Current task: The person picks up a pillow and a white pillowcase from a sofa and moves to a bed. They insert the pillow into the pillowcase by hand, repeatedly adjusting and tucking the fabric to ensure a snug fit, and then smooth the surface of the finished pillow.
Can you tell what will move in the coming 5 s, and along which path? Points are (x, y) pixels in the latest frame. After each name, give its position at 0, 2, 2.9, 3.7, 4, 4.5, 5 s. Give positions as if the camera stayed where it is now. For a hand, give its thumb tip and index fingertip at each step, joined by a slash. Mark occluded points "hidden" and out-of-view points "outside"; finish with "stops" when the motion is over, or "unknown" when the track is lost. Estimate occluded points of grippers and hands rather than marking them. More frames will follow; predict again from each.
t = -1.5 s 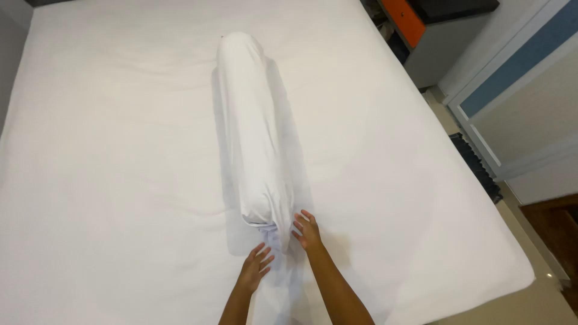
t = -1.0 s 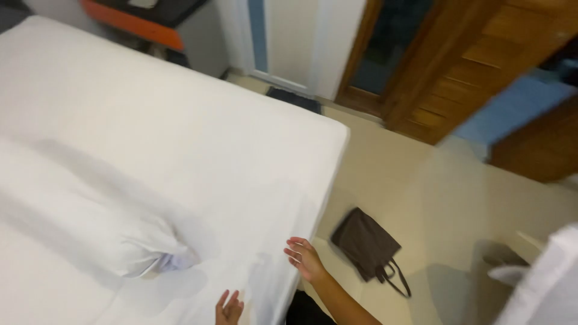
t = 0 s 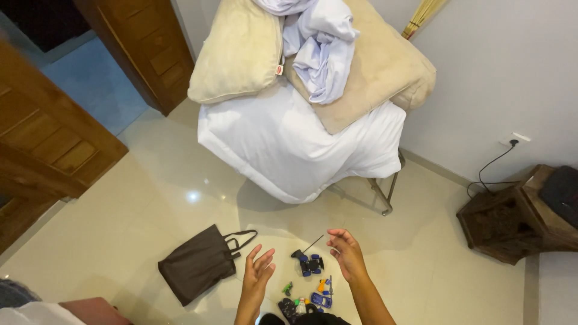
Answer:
cream pillow: (237, 50) (237, 50) (307, 68) (242, 45) (48, 175) outside outside
white pillowcase: (287, 6) (246, 65) (242, 163) (254, 187) (199, 290) outside outside
left hand: (272, 266)/(261, 246) (233, 6)/outside (299, 128)/(281, 113) (224, 168)/(196, 153) (172, 260)/(140, 265) outside unknown
right hand: (333, 238)/(331, 233) outside (321, 86)/(343, 93) (190, 87)/(223, 100) (48, 245)/(116, 227) outside outside

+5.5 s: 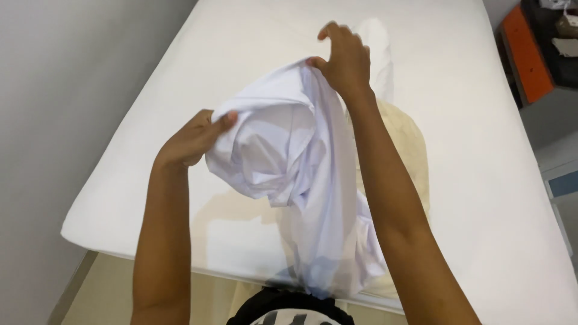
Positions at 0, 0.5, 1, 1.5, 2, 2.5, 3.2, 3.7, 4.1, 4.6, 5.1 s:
cream pillow: (404, 172) (404, 172) (404, 172) (404, 172) (404, 172) (404, 172) (404, 172) (404, 172) (404, 172) (402, 183) (406, 204)
white pillowcase: (294, 158) (314, 205) (315, 211) (280, 141) (278, 143) (286, 159) (289, 160) (284, 157) (285, 167) (289, 166) (289, 152)
left hand: (232, 116)/(236, 128) (236, 171)/(229, 149) (273, 185)/(271, 184) (231, 174)/(231, 178) (209, 166)/(208, 162) (207, 210)/(214, 206) (266, 200)/(268, 199) (260, 216)/(248, 206) (215, 219)/(218, 214) (250, 244)/(250, 228) (240, 211)/(242, 208)
right hand: (314, 62)/(323, 47) (312, 221)/(334, 193) (378, 184)/(375, 173) (290, 158)/(298, 124) (337, 144)/(336, 148) (357, 188)/(358, 181) (333, 210)/(336, 208) (320, 215)/(329, 210) (356, 224)/(359, 221) (378, 186)/(389, 175) (443, 222)/(445, 214)

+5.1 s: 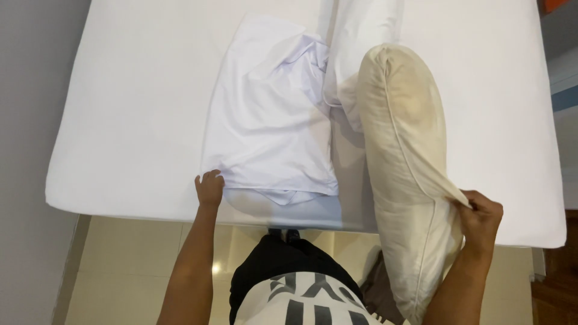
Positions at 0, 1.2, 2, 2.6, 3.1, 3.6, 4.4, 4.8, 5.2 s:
cream pillow: (411, 181) (379, 195) (341, 240) (390, 233) (340, 211) (364, 225) (348, 218) (308, 201) (308, 196)
white pillowcase: (271, 113) (280, 115) (308, 89) (305, 111) (298, 93) (305, 101) (295, 106) (282, 98) (282, 107)
left hand: (221, 185)/(223, 181) (260, 179)/(257, 178) (294, 122)/(293, 125) (261, 160)/(254, 174) (228, 166)/(247, 163) (281, 160)/(280, 177) (281, 181)/(281, 173) (262, 158)/(239, 135) (248, 180)/(235, 156)
right hand: (450, 198)/(453, 189) (358, 213)/(356, 200) (373, 269)/(368, 263) (459, 258)/(451, 265) (263, 233)/(284, 190) (322, 177)/(335, 153) (290, 187)/(290, 171) (319, 163)/(334, 141) (350, 174)/(358, 175)

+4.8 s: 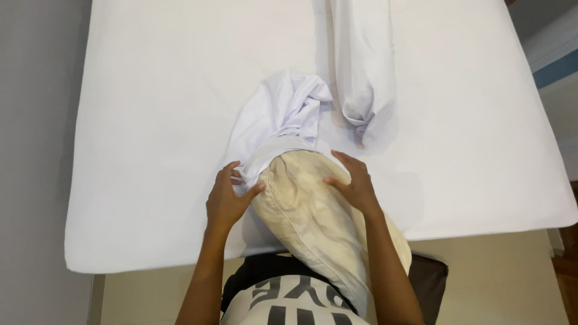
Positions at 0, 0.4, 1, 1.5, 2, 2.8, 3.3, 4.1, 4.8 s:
cream pillow: (321, 221) (317, 218) (364, 194) (382, 204) (376, 213) (384, 191) (358, 198) (334, 179) (314, 185)
white pillowcase: (275, 122) (277, 130) (311, 109) (322, 130) (360, 124) (329, 132) (297, 136) (262, 127) (237, 143)
left hand: (268, 185)/(240, 165) (256, 208)/(240, 186) (267, 173)/(259, 173) (320, 208)/(311, 216) (341, 169)/(333, 165) (329, 195)/(335, 192) (290, 160)/(283, 172) (251, 175)/(240, 193) (251, 191)/(246, 201)
right hand: (323, 178)/(333, 154) (354, 182)/(361, 181) (292, 216)/(307, 179) (340, 189)/(340, 185) (409, 176)/(424, 167) (370, 192)/(400, 194) (317, 199)/(332, 201) (300, 190)/(301, 204) (277, 214)/(284, 207)

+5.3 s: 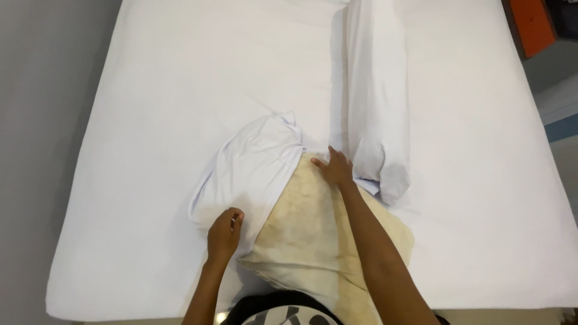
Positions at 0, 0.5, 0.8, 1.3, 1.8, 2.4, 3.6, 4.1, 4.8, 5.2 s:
cream pillow: (316, 230) (320, 247) (320, 246) (315, 243) (333, 243) (336, 230) (341, 240) (320, 242) (324, 237) (326, 235)
white pillowcase: (248, 176) (245, 210) (244, 205) (228, 226) (227, 223) (240, 210) (262, 223) (234, 244) (243, 230) (251, 229)
left hand: (242, 216)/(242, 218) (285, 174)/(281, 166) (307, 154)/(296, 148) (281, 155)/(271, 156) (266, 178)/(254, 173) (304, 161)/(298, 160) (273, 175)/(268, 153) (267, 157)/(250, 160) (286, 198)/(284, 181) (252, 138)/(232, 142)
right hand: (311, 161)/(329, 153) (302, 208)/(311, 202) (284, 238)/(297, 230) (271, 253)/(277, 232) (276, 262)/(289, 249) (292, 207)/(304, 195) (345, 203)/(350, 194) (311, 220)/(314, 218) (301, 239)/(300, 229) (313, 234)/(308, 226)

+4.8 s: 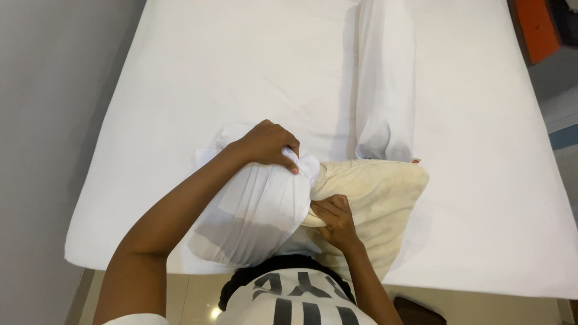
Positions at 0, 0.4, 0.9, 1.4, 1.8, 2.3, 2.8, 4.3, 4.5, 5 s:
cream pillow: (330, 217) (332, 214) (333, 218) (337, 219) (338, 229) (330, 229) (306, 186) (336, 198) (329, 199) (314, 201)
white pillowcase: (253, 203) (261, 202) (259, 190) (277, 200) (291, 188) (288, 193) (249, 142) (268, 158) (258, 159) (242, 140)
left hand: (295, 175)/(294, 160) (267, 110)/(248, 114) (313, 204)/(308, 206) (255, 175)/(246, 167) (267, 175)/(257, 185) (260, 227)/(253, 227) (222, 183)/(194, 186) (246, 191)/(208, 178) (182, 145)/(191, 140) (266, 124)/(249, 116)
right hand: (308, 216)/(307, 206) (319, 210)/(316, 202) (329, 204)/(333, 200) (342, 188)/(343, 169) (370, 173)/(376, 178) (369, 171)/(373, 173) (326, 166)/(334, 165) (381, 211)/(374, 198) (378, 211)/(371, 201) (364, 186)/(358, 193)

